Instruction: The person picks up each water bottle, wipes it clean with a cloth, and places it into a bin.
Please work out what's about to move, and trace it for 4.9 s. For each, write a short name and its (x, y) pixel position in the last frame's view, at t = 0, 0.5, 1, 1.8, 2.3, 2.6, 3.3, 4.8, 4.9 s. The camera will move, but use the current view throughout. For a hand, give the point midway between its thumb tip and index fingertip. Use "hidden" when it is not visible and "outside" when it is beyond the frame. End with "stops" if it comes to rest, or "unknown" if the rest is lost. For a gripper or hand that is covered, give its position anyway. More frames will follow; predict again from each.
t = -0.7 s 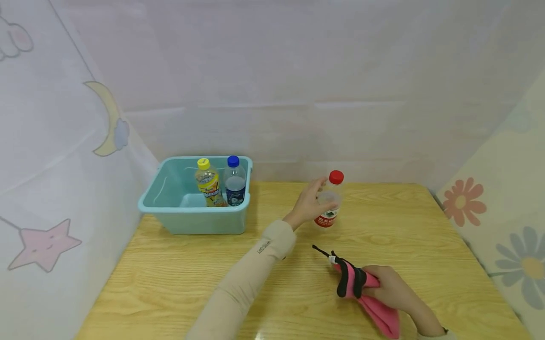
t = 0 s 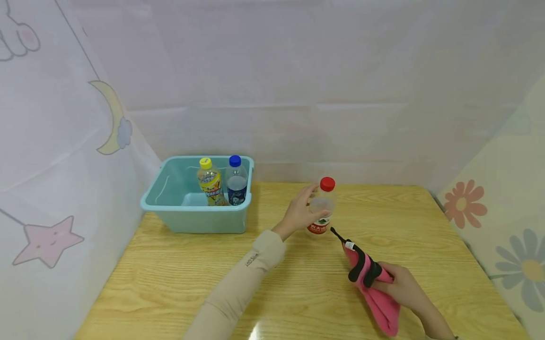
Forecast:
clear water bottle with red cap: (322, 208) (315, 213) (308, 221) (298, 243) (296, 252) stops
pink cloth with black trim: (371, 283) (371, 277) (367, 274) (361, 268) (350, 265) (343, 264) (327, 258) (318, 274) (318, 274)
left hand: (331, 198) (324, 204) (316, 212) (306, 235) (304, 245) stops
right hand: (372, 280) (374, 274) (372, 271) (366, 266) (358, 259) (350, 257) (332, 248) (320, 260) (320, 260)

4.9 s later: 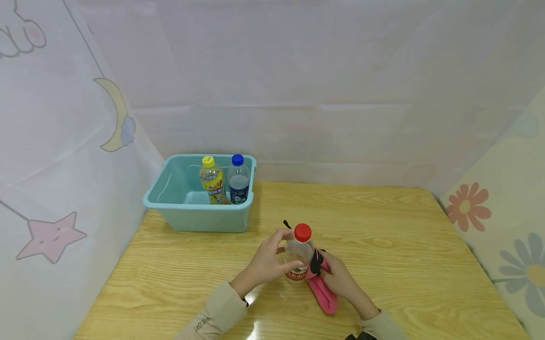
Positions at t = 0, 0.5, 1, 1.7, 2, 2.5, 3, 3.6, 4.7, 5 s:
pink cloth with black trim: (319, 275) (320, 275) (322, 271) (329, 262) (330, 259) (329, 257) (325, 259) (322, 264) (318, 281) (318, 283)
right hand: (321, 261) (320, 262) (326, 261) (337, 256) (339, 251) (339, 250) (331, 250) (327, 251) (323, 265) (321, 266)

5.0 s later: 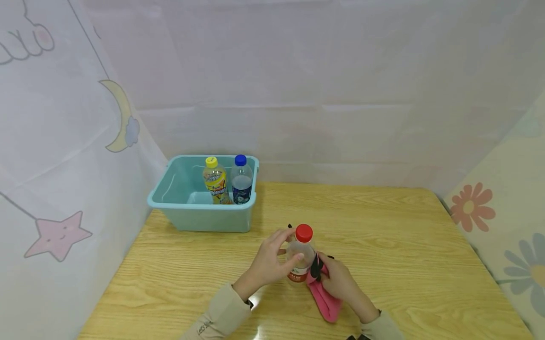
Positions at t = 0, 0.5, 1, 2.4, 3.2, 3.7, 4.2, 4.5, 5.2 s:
pink cloth with black trim: (321, 283) (323, 282) (328, 273) (336, 266) (328, 266) (328, 267) (326, 275) (326, 280) (329, 289)
right hand: (324, 266) (324, 265) (333, 263) (341, 253) (329, 253) (327, 258) (325, 263) (324, 267) (327, 280)

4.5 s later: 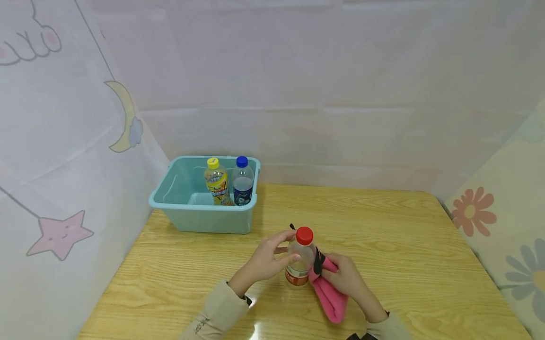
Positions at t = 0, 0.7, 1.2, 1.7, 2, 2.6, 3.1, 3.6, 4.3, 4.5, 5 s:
pink cloth with black trim: (326, 282) (329, 291) (329, 291) (329, 290) (332, 285) (333, 275) (335, 268) (331, 261) (325, 264) (326, 265) (324, 277)
right hand: (324, 269) (327, 282) (326, 282) (328, 276) (331, 270) (336, 262) (339, 256) (337, 251) (329, 255) (329, 258) (328, 269)

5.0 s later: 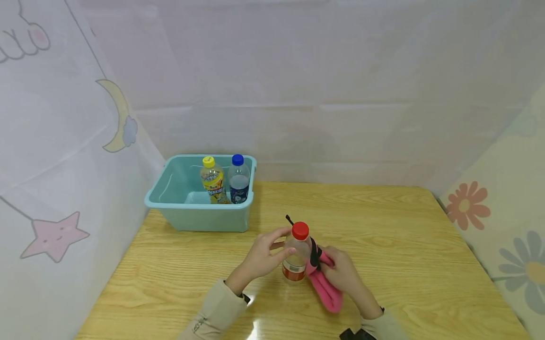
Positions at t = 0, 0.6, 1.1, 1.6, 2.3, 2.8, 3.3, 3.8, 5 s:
pink cloth with black trim: (321, 273) (322, 281) (324, 280) (333, 263) (328, 244) (321, 245) (320, 247) (318, 253) (316, 271)
right hand: (325, 265) (322, 265) (326, 267) (339, 258) (338, 244) (330, 242) (324, 243) (322, 247) (315, 261)

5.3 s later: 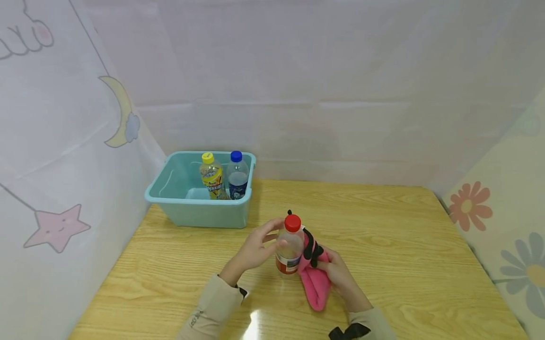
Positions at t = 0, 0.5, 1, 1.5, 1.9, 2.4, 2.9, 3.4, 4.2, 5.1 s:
pink cloth with black trim: (313, 267) (319, 257) (322, 240) (317, 240) (314, 242) (311, 243) (310, 251) (308, 260) (314, 264) (325, 250)
right hand: (313, 257) (324, 253) (329, 238) (323, 236) (319, 236) (313, 237) (315, 250) (311, 256) (315, 254) (332, 245)

